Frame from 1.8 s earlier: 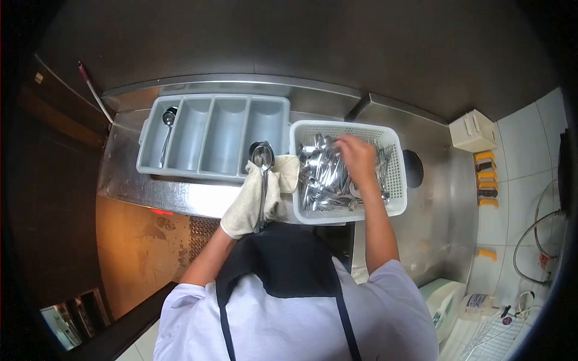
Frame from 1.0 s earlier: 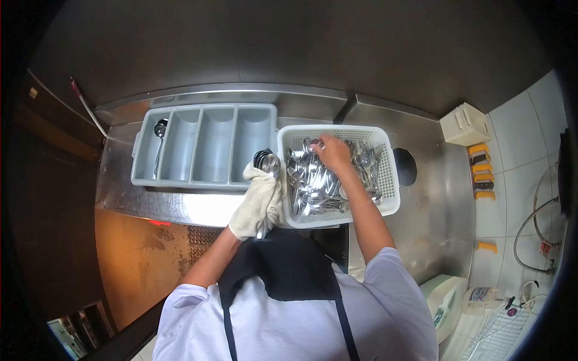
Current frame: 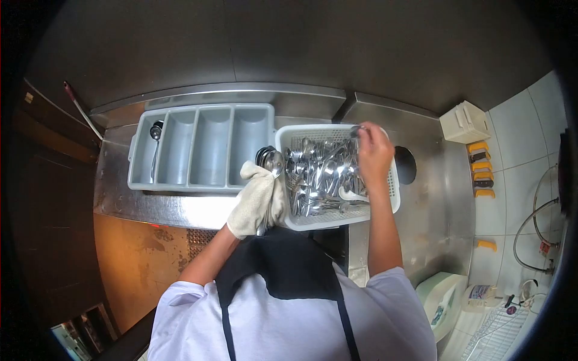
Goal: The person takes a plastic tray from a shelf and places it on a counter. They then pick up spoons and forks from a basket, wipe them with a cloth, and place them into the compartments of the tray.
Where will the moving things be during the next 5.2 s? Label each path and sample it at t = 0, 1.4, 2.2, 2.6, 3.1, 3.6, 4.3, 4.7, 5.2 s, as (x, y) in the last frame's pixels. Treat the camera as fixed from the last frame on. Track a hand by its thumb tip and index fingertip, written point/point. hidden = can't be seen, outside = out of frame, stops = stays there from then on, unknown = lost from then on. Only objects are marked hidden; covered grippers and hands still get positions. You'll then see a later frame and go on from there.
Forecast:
white cloth: (255, 202) (268, 201) (266, 211) (255, 214) (263, 208) (258, 207) (262, 208) (251, 212) (247, 218)
bunch of metal spoons: (270, 170) (287, 176) (280, 180) (261, 176) (272, 178) (268, 176) (275, 193) (259, 182) (254, 185)
left hand: (273, 190)/(275, 192) (295, 194)/(291, 192) (281, 193)/(284, 197) (262, 190)/(261, 193) (283, 188)/(276, 188) (264, 187)/(270, 187) (271, 183)/(280, 189) (263, 193)/(264, 192) (263, 194)/(260, 197)
right hand: (363, 133)/(364, 126) (304, 172)/(304, 164) (291, 163)/(295, 151) (319, 200)/(322, 192) (338, 155)/(340, 148) (338, 179)/(335, 175) (294, 171)/(293, 164) (322, 213)/(321, 209) (320, 209)/(323, 204)

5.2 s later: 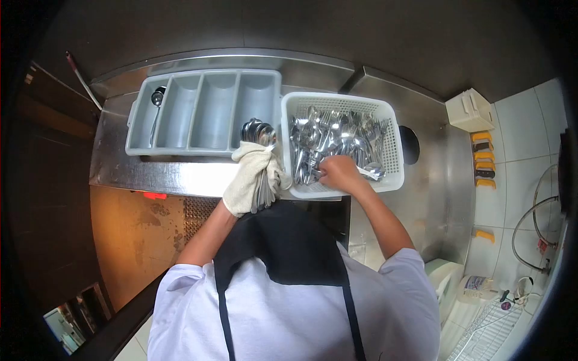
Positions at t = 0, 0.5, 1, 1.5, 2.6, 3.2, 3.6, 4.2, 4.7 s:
white cloth: (249, 179) (262, 173) (238, 171) (233, 167) (242, 170) (234, 172) (225, 171) (236, 172) (227, 174)
bunch of metal spoons: (259, 144) (277, 153) (241, 139) (235, 133) (257, 143) (238, 138) (230, 137) (244, 137) (232, 139)
small steel ladle: hidden hidden hidden hidden hidden hidden (316, 106) (349, 123) (353, 123)
left hand: (268, 155)/(265, 157) (284, 149)/(276, 149) (251, 148)/(253, 154) (246, 143)/(260, 150) (256, 138)/(264, 148) (246, 150)/(246, 148) (238, 152)/(242, 147) (250, 150)/(259, 150) (237, 150)/(249, 150)
right hand: (324, 178)/(327, 173) (296, 127)/(302, 134) (324, 135)/(322, 124) (327, 149)/(323, 146) (290, 110)/(287, 107) (302, 124)/(305, 118) (326, 111)/(323, 102) (357, 125)/(358, 113) (307, 118)/(310, 117)

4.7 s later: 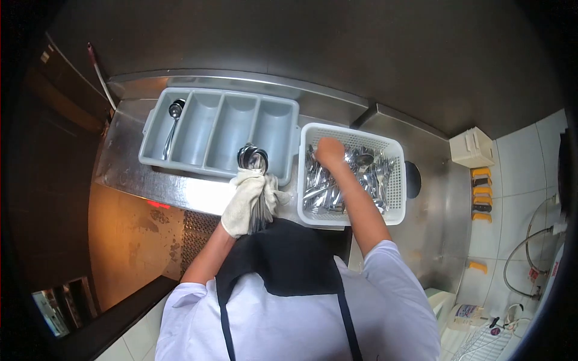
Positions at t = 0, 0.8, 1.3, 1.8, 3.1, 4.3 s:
white cloth: (246, 200) (266, 189) (246, 191) (239, 196) (246, 195) (262, 199)
bunch of metal spoons: (254, 168) (283, 162) (253, 160) (245, 163) (253, 164) (272, 172)
left hand: (258, 179)/(269, 180) (286, 178)/(286, 177) (262, 173)/(254, 179) (259, 177)/(254, 180) (265, 182)/(243, 181) (275, 176)/(279, 180)
right hand: (320, 150)/(322, 149) (307, 139)/(308, 137) (331, 156)/(329, 150) (317, 157)/(312, 149) (317, 164)/(311, 159) (333, 166)/(337, 163)

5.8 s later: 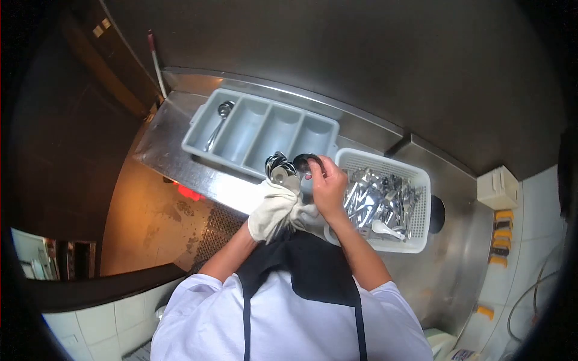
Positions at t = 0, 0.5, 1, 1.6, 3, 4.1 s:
white cloth: (278, 211) (198, 210) (159, 207) (119, 186) (124, 183) (142, 191)
bunch of metal spoons: (283, 176) (156, 181) (99, 185) (116, 158) (109, 169) (119, 171)
small steel ladle: (307, 166) (175, 142) (109, 154) (161, 139) hidden (212, 113)
left hand: (287, 200)/(295, 196) (168, 202)/(169, 190) (105, 204)/(101, 201) (118, 173)/(118, 177) (117, 185)/(118, 190) (127, 189)/(129, 189)
right hand: (311, 162)/(310, 158) (238, 224)/(237, 215) (251, 167)/(246, 172) (138, 150)/(137, 142) (135, 155)/(133, 143) (165, 130)/(165, 128)

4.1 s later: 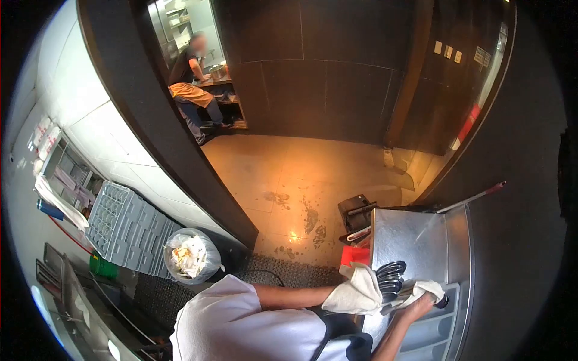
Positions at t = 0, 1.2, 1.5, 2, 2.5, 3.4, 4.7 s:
white cloth: (366, 294) (389, 326) (399, 332) (384, 354) outside (384, 350) (387, 359)
bunch of metal spoons: (388, 280) (405, 299) (419, 320) (407, 340) outside (405, 336) (412, 354)
slim metal spoon: hidden (388, 309) (397, 327) (410, 354) (419, 360) (419, 360) hidden
left hand: (373, 302)/(373, 305) (385, 323)/(384, 322) (395, 342)/(392, 340) (382, 356)/(383, 356) outside (383, 354)/(380, 358) outside
right hand: (427, 287)/(428, 282) (414, 345)/(414, 332) (418, 336)/(420, 333) outside/(410, 360) outside (405, 353)/(407, 347) outside/(415, 356)

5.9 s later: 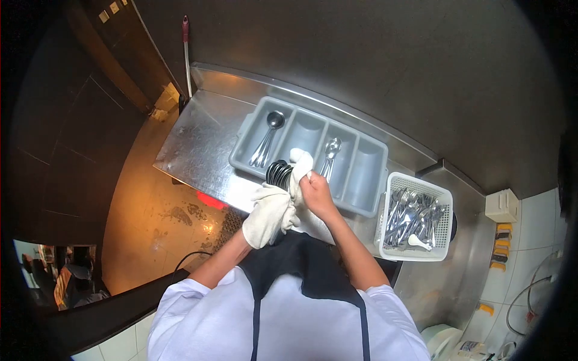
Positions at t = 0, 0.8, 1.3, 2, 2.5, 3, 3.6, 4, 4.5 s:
white cloth: (275, 206) (280, 206) (303, 191) (274, 202) (273, 207) (285, 200) (282, 203) (280, 204) (290, 200)
bunch of metal spoons: (279, 177) (279, 173) (276, 168) (268, 174) (273, 175) (284, 175) (283, 174) (279, 173) (292, 171)
left hand: (287, 201)/(287, 207) (293, 204)/(298, 204) (278, 197)/(274, 193) (285, 198)/(288, 207) (284, 211)/(282, 216) (295, 216)/(291, 219) (275, 201)/(275, 200) (295, 207)/(292, 213) (297, 212)/(295, 211)
right hand: (298, 177)/(293, 175) (303, 182)/(294, 180) (370, 164)/(349, 153) (294, 176)/(290, 169) (298, 181)/(290, 183) (321, 162)/(312, 172) (312, 175)/(302, 174) (309, 166)/(307, 168) (327, 165)/(318, 164)

